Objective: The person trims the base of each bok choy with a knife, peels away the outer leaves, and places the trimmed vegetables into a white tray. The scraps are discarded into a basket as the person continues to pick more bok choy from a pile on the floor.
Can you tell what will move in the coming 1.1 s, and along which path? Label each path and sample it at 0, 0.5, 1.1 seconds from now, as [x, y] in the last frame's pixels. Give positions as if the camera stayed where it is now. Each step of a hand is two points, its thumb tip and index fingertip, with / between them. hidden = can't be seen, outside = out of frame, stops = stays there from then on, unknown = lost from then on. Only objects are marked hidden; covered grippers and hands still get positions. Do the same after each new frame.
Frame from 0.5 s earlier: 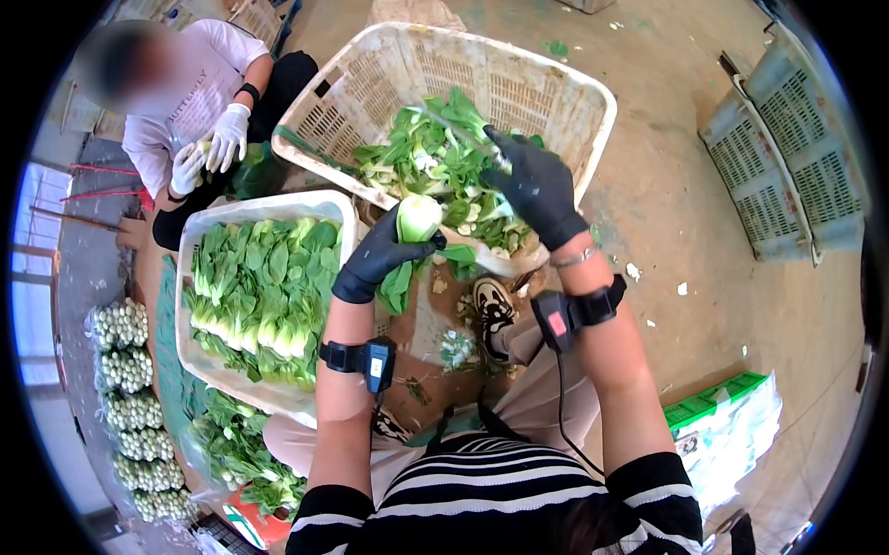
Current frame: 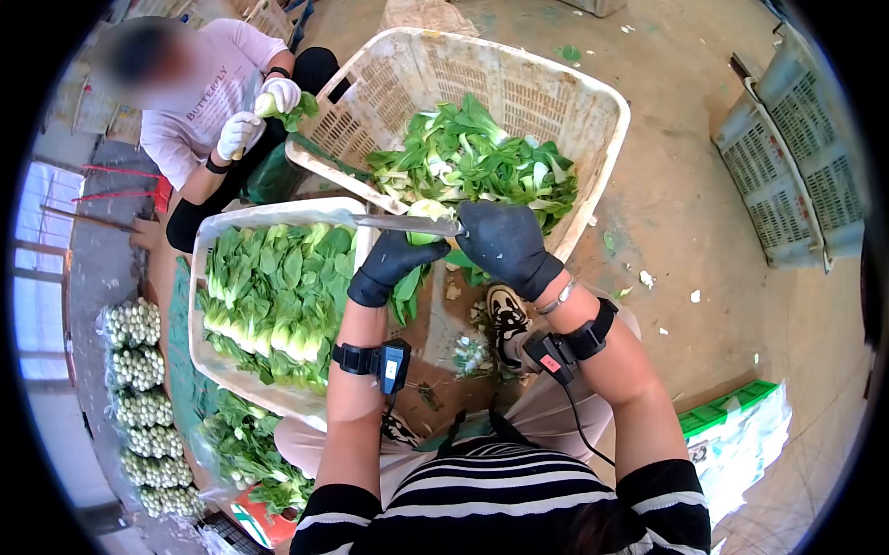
bok choy with pale base: [424, 229] [439, 223] [406, 297]
steel knife: [414, 225] [430, 177] [495, 138]
left hand: [445, 246]/[441, 218] [463, 233]/[431, 194] [407, 310]/[385, 262]
right hand: [464, 226]/[470, 218] [453, 225]/[466, 194] [499, 183]/[508, 150]

